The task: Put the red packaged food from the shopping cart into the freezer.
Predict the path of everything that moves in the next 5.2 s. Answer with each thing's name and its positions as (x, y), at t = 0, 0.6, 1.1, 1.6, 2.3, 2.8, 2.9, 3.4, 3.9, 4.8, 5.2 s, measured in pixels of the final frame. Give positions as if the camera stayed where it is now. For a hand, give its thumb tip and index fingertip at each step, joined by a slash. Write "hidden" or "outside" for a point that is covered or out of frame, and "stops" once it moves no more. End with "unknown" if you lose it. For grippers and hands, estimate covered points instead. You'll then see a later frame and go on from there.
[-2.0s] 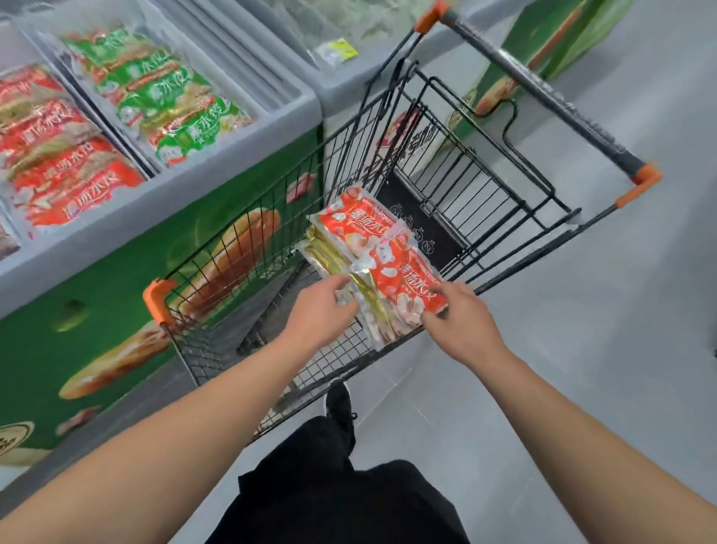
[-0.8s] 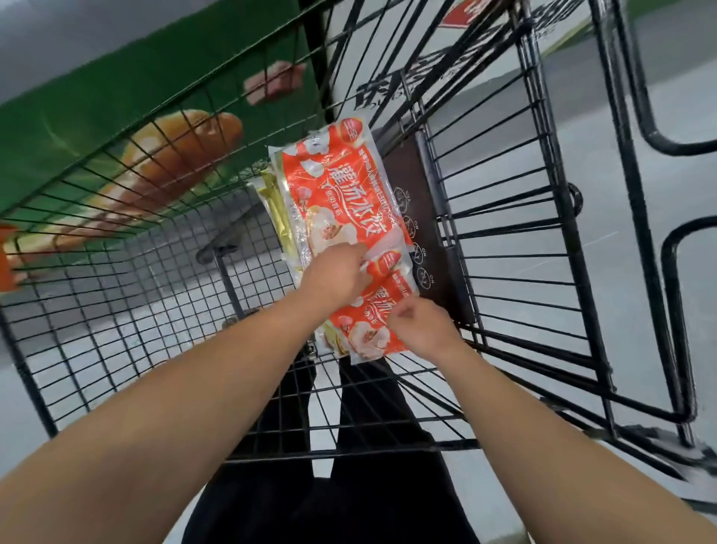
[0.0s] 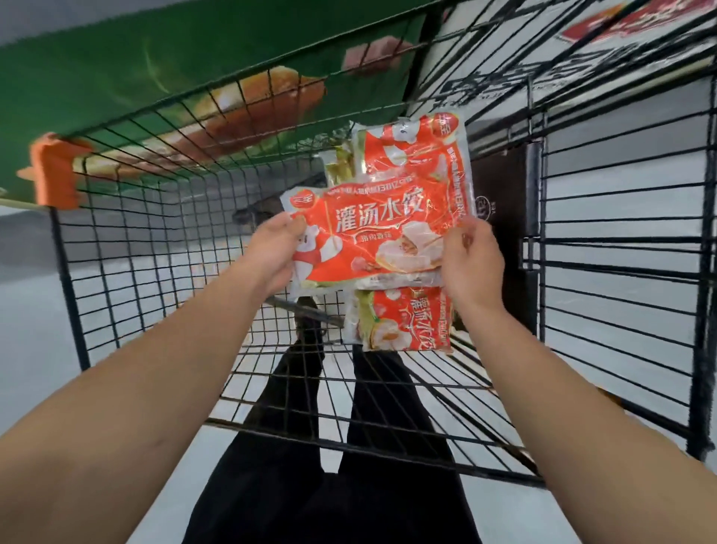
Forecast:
red dumpling bag with clear edges: (373, 233) (342, 259) (26, 317) outside outside outside outside outside outside outside outside
left hand: (305, 220)/(321, 223) (234, 266)/(254, 265) outside outside outside outside outside outside outside outside outside
right hand: (452, 226)/(450, 225) (429, 256)/(409, 261) (190, 359)/(159, 381) unknown

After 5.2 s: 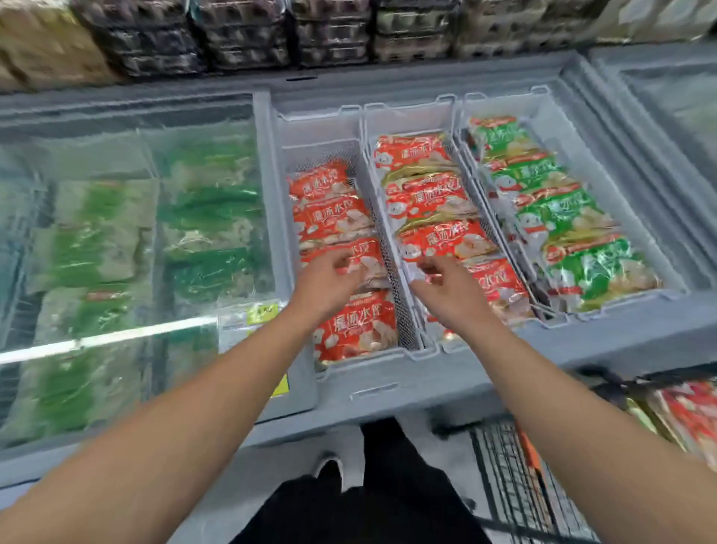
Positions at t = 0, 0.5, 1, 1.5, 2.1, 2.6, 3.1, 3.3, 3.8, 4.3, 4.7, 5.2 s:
red dumpling bag with clear edges: (692, 413) (692, 413) (692, 413) (692, 413) (692, 413) (690, 435) (702, 469) outside outside outside outside outside
left hand: (365, 270)/(354, 250) (515, 541)/(516, 483) outside outside outside outside/(712, 491) outside outside (704, 507)/(697, 509) outside outside outside
right hand: (409, 281)/(416, 264) outside outside outside outside outside outside outside outside outside outside outside

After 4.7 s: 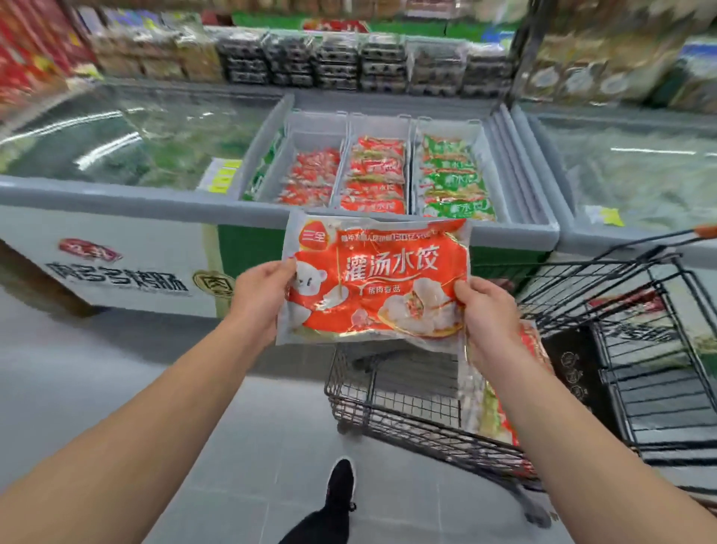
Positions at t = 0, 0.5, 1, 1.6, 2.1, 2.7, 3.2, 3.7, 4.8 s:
red dumpling bag with clear edges: (375, 280) (245, 243) (223, 213) (259, 184) (295, 153) (309, 146) stops
left hand: (297, 262)/(306, 270) (135, 233)/(144, 230) (128, 183)/(137, 190) (198, 153)/(205, 159) (253, 135)/(256, 133) (292, 121)/(292, 128) (299, 125)/(292, 128) (296, 119)/(297, 122) (257, 238)/(275, 227)
right hand: (453, 284)/(441, 285) (311, 233)/(298, 231) (261, 201)/(255, 197) (292, 166)/(287, 162) (315, 133)/(309, 131) (329, 132)/(327, 134) (316, 131)/(317, 128) (311, 124)/(317, 125) (276, 274)/(304, 267)

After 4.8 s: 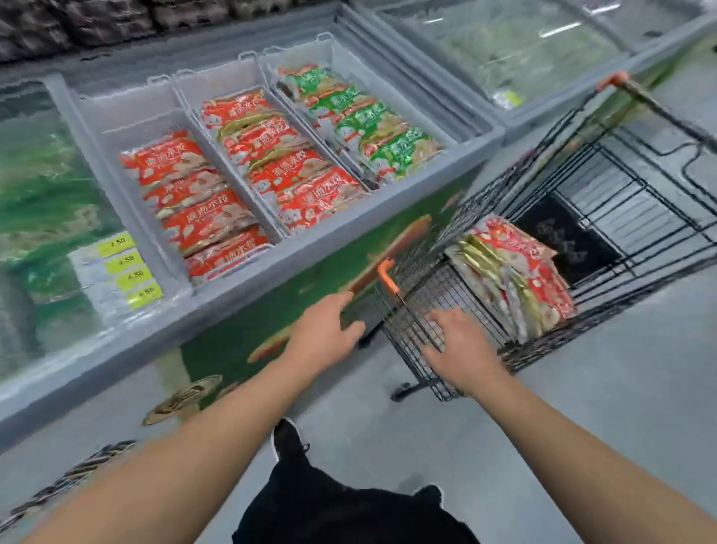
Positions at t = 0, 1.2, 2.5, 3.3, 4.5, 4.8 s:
red dumpling bag with gold edges: (510, 247) (510, 247) (522, 279) (530, 289) (497, 340) (412, 372)
left hand: (360, 323)/(350, 294) (564, 286)/(541, 275) (556, 285)/(559, 297) (510, 282)/(513, 282) (493, 430)/(489, 425) (360, 491)/(383, 490)
right hand: (424, 345)/(430, 314) (613, 298)/(610, 287) (559, 273)/(557, 279) (570, 267)/(566, 269) (607, 282)/(609, 298) (506, 314)/(503, 331)

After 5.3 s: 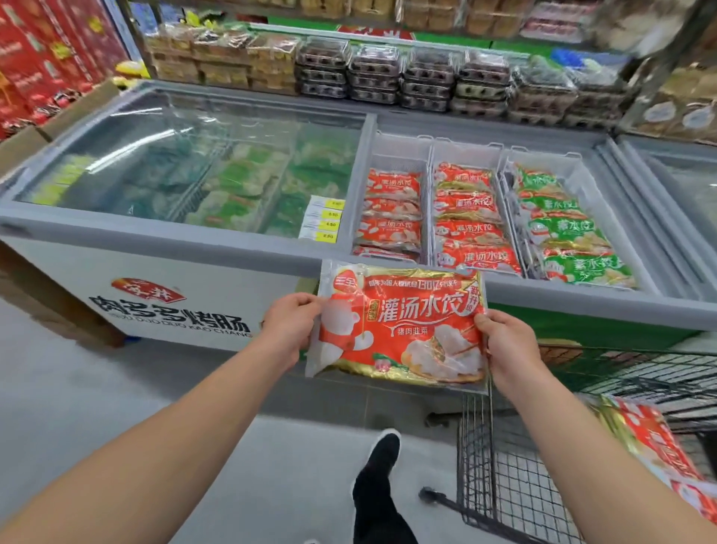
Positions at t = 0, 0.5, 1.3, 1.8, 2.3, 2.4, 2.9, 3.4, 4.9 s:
red dumpling bag with gold edges: (401, 325) (422, 267) (402, 239) (387, 246) (388, 248) (388, 248) (388, 248) (388, 248) hidden
red dumpling bag with gold edges: (695, 497) (695, 497) (695, 497) (695, 497) (695, 497) (695, 497) (695, 497) (695, 497) outside
left hand: (323, 302)/(329, 309) (376, 238)/(378, 244) (388, 218)/(392, 216) (390, 226)/(384, 227) (415, 237)/(409, 232) (419, 245)/(412, 238) (435, 308)/(428, 292) (496, 425)/(490, 398) (708, 491)/(685, 469)
right hand: (475, 316)/(464, 315) (475, 253)/(467, 256) (419, 227)/(419, 226) (416, 237)/(418, 239) (438, 247)/(441, 242) (440, 256)/(441, 249) (464, 333)/(465, 321) (582, 485)/(589, 471) outside

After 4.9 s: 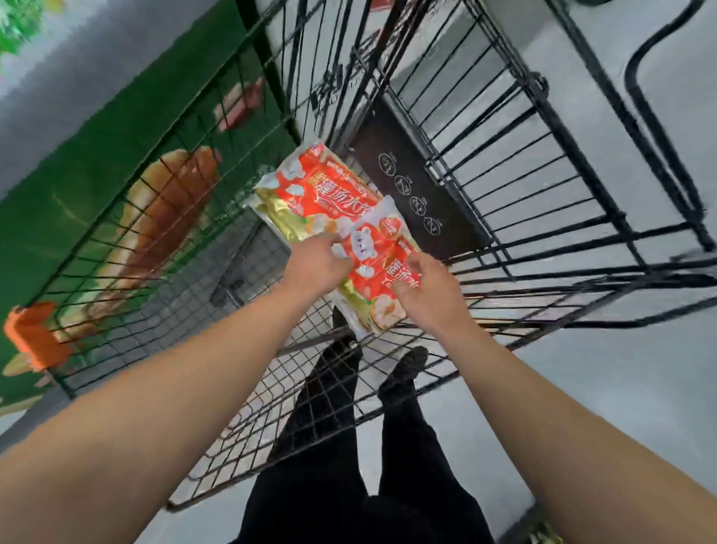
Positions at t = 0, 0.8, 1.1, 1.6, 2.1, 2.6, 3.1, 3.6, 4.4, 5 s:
red dumpling bag with gold edges: (375, 265) (356, 276) (360, 267) (344, 257) (298, 284) (147, 538) outside outside outside outside
left hand: (351, 258)/(339, 236) (302, 252)/(300, 266) (312, 243)/(312, 260) (284, 233)/(289, 252) (218, 338)/(230, 331) outside outside unknown
right hand: (395, 281)/(404, 260) (395, 276)/(401, 280) (386, 291)/(387, 281) (386, 266)/(385, 263) (370, 265)/(357, 257) outside outside outside outside outside

